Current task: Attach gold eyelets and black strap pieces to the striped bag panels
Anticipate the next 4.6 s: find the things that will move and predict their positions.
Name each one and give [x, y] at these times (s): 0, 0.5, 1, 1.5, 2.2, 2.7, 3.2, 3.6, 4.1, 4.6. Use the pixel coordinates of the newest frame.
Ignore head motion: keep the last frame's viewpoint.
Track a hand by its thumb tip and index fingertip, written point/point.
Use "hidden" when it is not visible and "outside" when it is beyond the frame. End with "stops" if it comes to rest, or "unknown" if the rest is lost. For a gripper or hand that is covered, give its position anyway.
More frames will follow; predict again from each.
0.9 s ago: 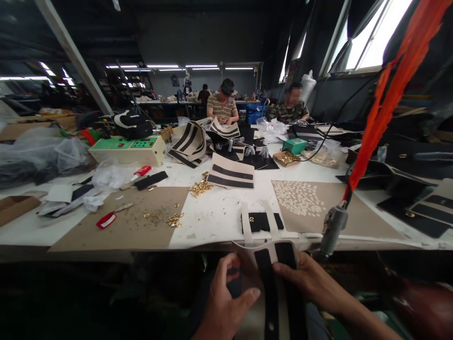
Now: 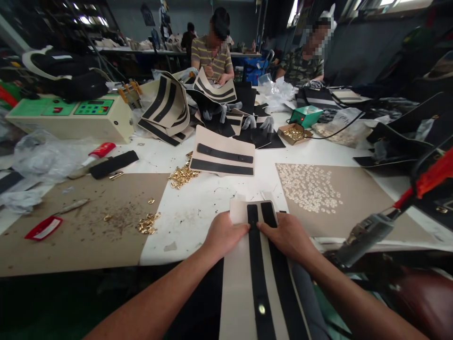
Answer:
beige and black striped bag panel: [260, 274] [260, 265] [261, 265] [259, 257] [259, 264] [258, 269] [256, 271] [258, 272] stops
gray electric screwdriver on orange strap: [363, 240] [363, 240] [363, 240] [363, 240] [363, 240] [363, 240] [363, 240] [363, 240] [362, 239] [361, 217]
left hand: [249, 226]/[250, 223] [248, 224]/[250, 222] [245, 223]/[238, 199] [253, 226]/[254, 215] [253, 230]/[252, 217] [256, 234]/[252, 218] stops
right hand: [260, 222]/[262, 227] [258, 220]/[261, 222] [257, 220]/[262, 221] [276, 210]/[275, 209] [293, 214]/[292, 218] [281, 210]/[282, 218] [252, 220]/[253, 225] [254, 219]/[256, 225] [346, 244]/[355, 236] [325, 223]/[325, 224]

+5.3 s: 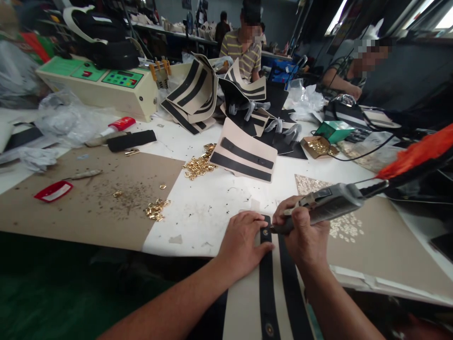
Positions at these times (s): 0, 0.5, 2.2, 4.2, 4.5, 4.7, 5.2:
beige and black striped bag panel: [265, 283] [267, 281] [315, 324] hidden hidden hidden hidden
beige and black striped bag panel: [244, 152] [244, 152] [244, 152] [240, 160] [241, 160] [178, 275] [158, 309]
gray electric screwdriver on orange strap: [324, 206] [314, 203] [361, 266] hidden hidden hidden hidden
left hand: [273, 248]/[271, 227] [274, 247]/[273, 228] [242, 283]/[231, 264] unknown
right hand: [292, 205]/[287, 214] [273, 205]/[280, 217] [373, 304]/[363, 275] [230, 149]/[229, 134] [233, 139]/[237, 147] [181, 240]/[204, 221] [159, 217]/[153, 215]

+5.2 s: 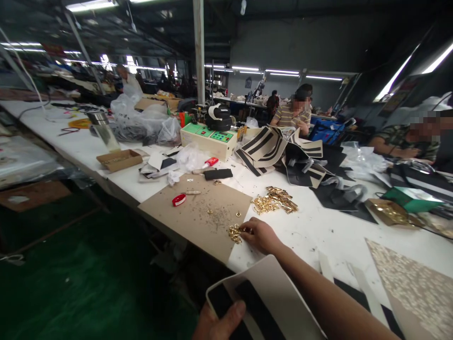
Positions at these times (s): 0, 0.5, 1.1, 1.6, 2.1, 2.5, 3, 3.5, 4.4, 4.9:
beige and black striped bag panel: [265, 307] [312, 308] [311, 303] [315, 302] [315, 306] [313, 307] [306, 284] [320, 329] outside outside
gold eyelet: [239, 230] [340, 244] [337, 263] [334, 280] [334, 279] [337, 280] [337, 280] [337, 280] [337, 280] hidden
left hand: [241, 297]/[237, 277] [283, 254]/[274, 242] [301, 253]/[293, 246] [302, 252]/[295, 249] [305, 255]/[297, 249] [308, 258]/[293, 246] [308, 255]/[287, 239] [311, 258]/[298, 247] outside [347, 282]/[347, 283]
right hand: [243, 234]/[238, 230] [341, 246]/[333, 244] [349, 288]/[340, 284] [348, 286]/[343, 287] [349, 287]/[341, 285] [378, 293]/[367, 282] [389, 297]/[379, 287] [383, 299]/[374, 289] outside [362, 289]/[357, 292]

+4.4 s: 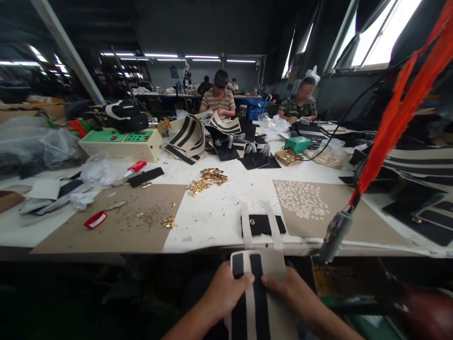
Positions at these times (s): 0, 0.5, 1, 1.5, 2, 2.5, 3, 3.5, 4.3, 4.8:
beige and black striped bag panel: [260, 297] [263, 252] [261, 252] [257, 246] [256, 240] [257, 245] [259, 246] [258, 252] [259, 261] [259, 262]
left hand: [253, 273]/[257, 267] [248, 220]/[249, 220] [249, 218]/[252, 217] [249, 218]/[252, 213] [249, 217]/[251, 212] [247, 220]/[244, 199] [249, 222]/[252, 214] [249, 224]/[250, 216] [252, 228]/[252, 217] [253, 227]/[252, 217]
right hand: [262, 273]/[256, 274] [257, 218]/[258, 222] [258, 220]/[261, 222] [258, 221]/[263, 218] [258, 222]/[261, 222] [258, 221]/[260, 217] [279, 207]/[278, 205] [287, 210]/[286, 213] [284, 207]/[286, 213] [251, 219]/[252, 224]

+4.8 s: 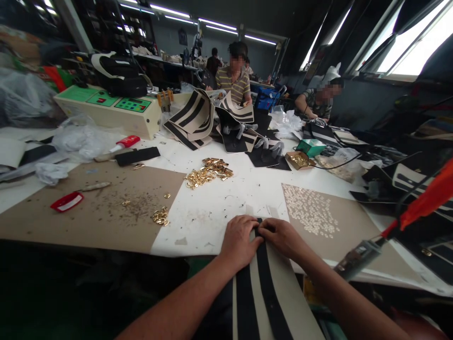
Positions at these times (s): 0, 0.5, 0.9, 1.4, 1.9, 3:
beige and black striped bag panel: [265, 283] [266, 284] [269, 282] [267, 282] [263, 276] [265, 272]
gray electric screwdriver on orange strap: [357, 259] [357, 259] [357, 259] [359, 260] [309, 198] hidden
right hand: [261, 229]/[261, 235] [262, 229]/[263, 233] [320, 256]/[319, 255] [333, 250]/[333, 259] [283, 199]/[284, 211] unknown

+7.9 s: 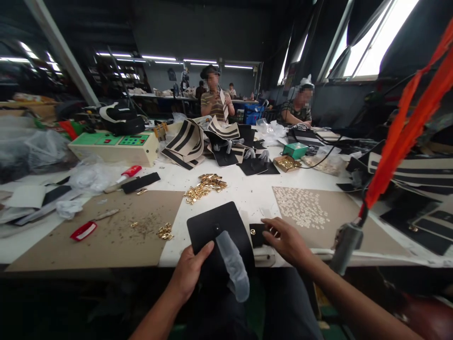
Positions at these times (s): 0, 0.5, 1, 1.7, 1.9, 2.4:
beige and black striped bag panel: [221, 244] [260, 296] [269, 290] [263, 263] stops
left hand: [213, 240]/[218, 234] outside/[264, 293] [260, 274]/[256, 263] [253, 228]/[255, 227] [253, 228]/[255, 228] [253, 227]/[256, 222]
right hand: [265, 231]/[260, 220] [255, 332]/[249, 280] [266, 270]/[261, 275] [261, 225]/[261, 227] stops

